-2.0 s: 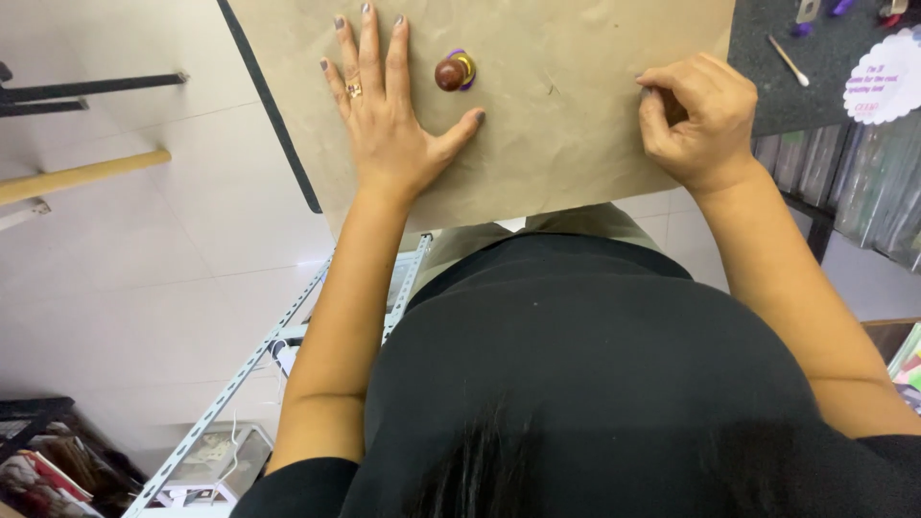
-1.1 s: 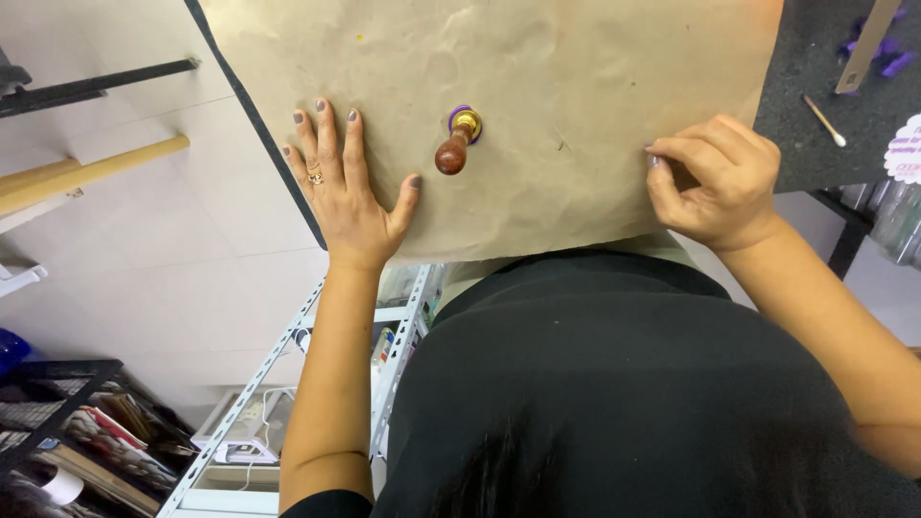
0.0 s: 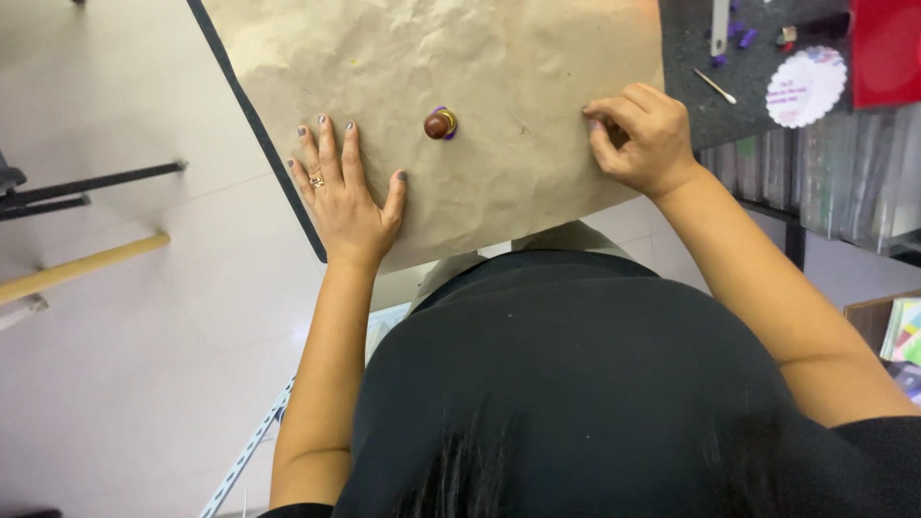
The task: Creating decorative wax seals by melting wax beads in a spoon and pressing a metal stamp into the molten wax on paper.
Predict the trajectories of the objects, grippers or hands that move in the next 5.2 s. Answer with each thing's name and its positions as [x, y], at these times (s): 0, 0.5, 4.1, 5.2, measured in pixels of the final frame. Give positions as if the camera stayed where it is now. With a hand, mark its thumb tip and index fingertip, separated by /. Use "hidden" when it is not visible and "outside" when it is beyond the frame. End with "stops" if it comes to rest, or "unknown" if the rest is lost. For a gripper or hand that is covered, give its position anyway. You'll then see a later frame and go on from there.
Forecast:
right hand: [599, 116]/[589, 114] [601, 121]/[589, 115] [729, 39]/[712, 38] unknown

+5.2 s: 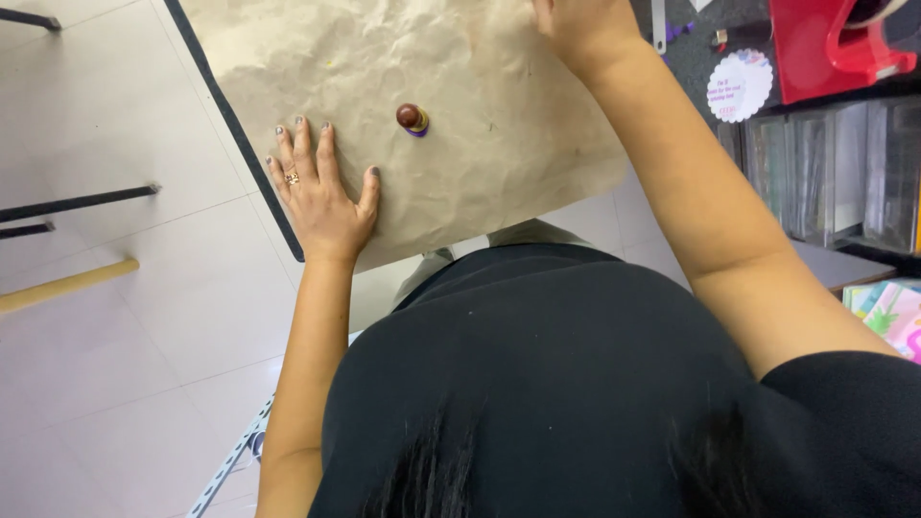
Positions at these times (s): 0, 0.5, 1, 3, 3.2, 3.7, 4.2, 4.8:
blue utility knife: hidden hidden hidden [719, 61] [596, 125] [580, 132] stops
left hand: [372, 171]/[329, 128] [373, 177]/[332, 135] [374, 174]/[333, 133] [482, 197]/[481, 191] [531, 161]/[529, 126] [544, 147]/[536, 99] stops

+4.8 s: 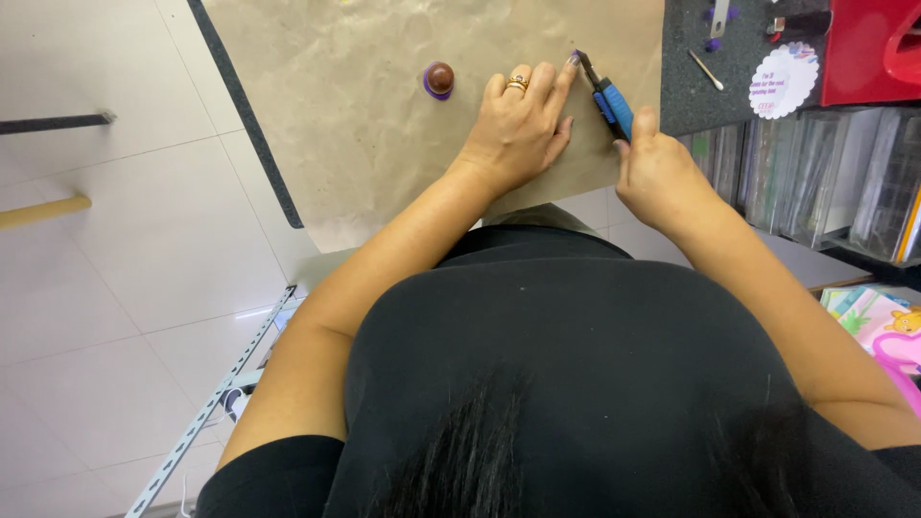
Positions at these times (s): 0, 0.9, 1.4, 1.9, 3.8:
blue utility knife: [610, 104] [613, 107] [661, 98] [817, 37] [823, 47]
left hand: [568, 118]/[573, 61] [568, 119]/[570, 63] [566, 118]/[572, 61] [561, 65]/[573, 62] [531, 138]/[529, 131]
right hand: [622, 149]/[638, 139] [627, 147]/[630, 112] [675, 137]/[685, 89] [792, 72]/[848, 26] [818, 53]/[846, 10]

